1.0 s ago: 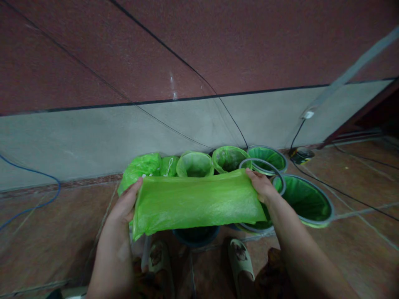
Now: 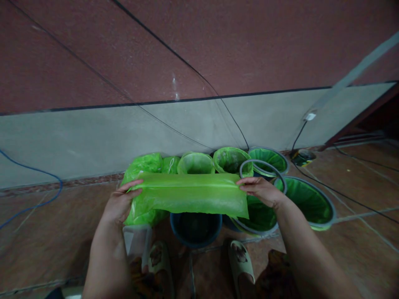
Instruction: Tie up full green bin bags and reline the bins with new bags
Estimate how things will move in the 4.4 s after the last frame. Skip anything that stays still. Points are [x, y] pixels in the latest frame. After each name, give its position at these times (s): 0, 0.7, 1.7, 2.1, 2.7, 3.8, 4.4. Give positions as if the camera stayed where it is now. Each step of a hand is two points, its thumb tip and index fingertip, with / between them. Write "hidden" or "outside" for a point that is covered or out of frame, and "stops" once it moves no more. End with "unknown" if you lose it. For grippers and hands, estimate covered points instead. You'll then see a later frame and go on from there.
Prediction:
green bin bag: [190, 194] [197, 190] [198, 188] [194, 189] [189, 189] [206, 216] [202, 216]
left hand: [145, 189]/[143, 181] [147, 191]/[146, 185] [151, 192]/[151, 188] [149, 189]/[147, 189] [141, 184]/[139, 185] [206, 217]/[208, 209] [193, 197]/[187, 190]
right hand: [240, 189]/[237, 184] [244, 179]/[240, 177] [242, 190]/[235, 178] [241, 184]/[239, 184] [235, 180]/[232, 179] [206, 209]/[204, 197] [206, 218]/[205, 215]

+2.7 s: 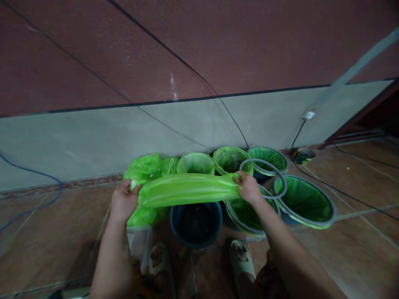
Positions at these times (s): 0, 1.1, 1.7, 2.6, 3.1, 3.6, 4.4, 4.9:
green bin bag: [189, 189] [206, 216] [202, 216] [213, 219] [203, 214] [199, 212] [200, 216] [195, 217]
left hand: [141, 185]/[138, 186] [206, 217]/[208, 209] [193, 197]/[187, 190] [196, 215]/[201, 214] [196, 215]/[192, 207] [163, 222]/[164, 223] [179, 206]/[177, 202] [190, 196]/[187, 185]
right hand: [234, 179]/[232, 179] [206, 209]/[204, 197] [206, 218]/[205, 215] [218, 205]/[213, 195] [217, 206]/[213, 207] [235, 219]/[239, 221] [211, 196]/[213, 198] [200, 191]/[198, 195]

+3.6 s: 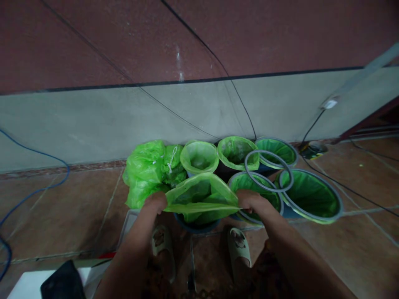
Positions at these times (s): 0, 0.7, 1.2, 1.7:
green bin bag: [201, 200] [201, 204] [197, 204] [194, 208]
left hand: [165, 207]/[166, 208] [181, 193]/[179, 190] [192, 184]/[190, 173] [184, 185]/[184, 188]
right hand: [237, 209]/[240, 211] [214, 185]/[215, 187] [203, 180]/[201, 183] [205, 181]/[205, 183]

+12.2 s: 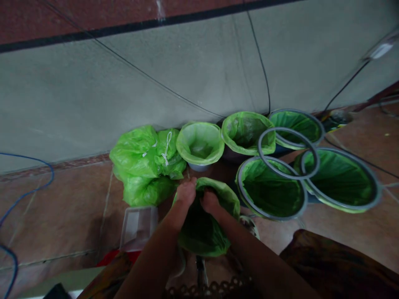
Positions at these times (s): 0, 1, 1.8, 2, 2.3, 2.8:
green bin bag: [207, 220] [198, 225] stops
dark blue bin: [207, 226] [199, 230] stops
right hand: [201, 199]/[203, 192] [193, 181]/[190, 182] [225, 175]/[221, 175] [215, 187]/[211, 184] [213, 197]/[209, 192] [274, 168]/[271, 172]

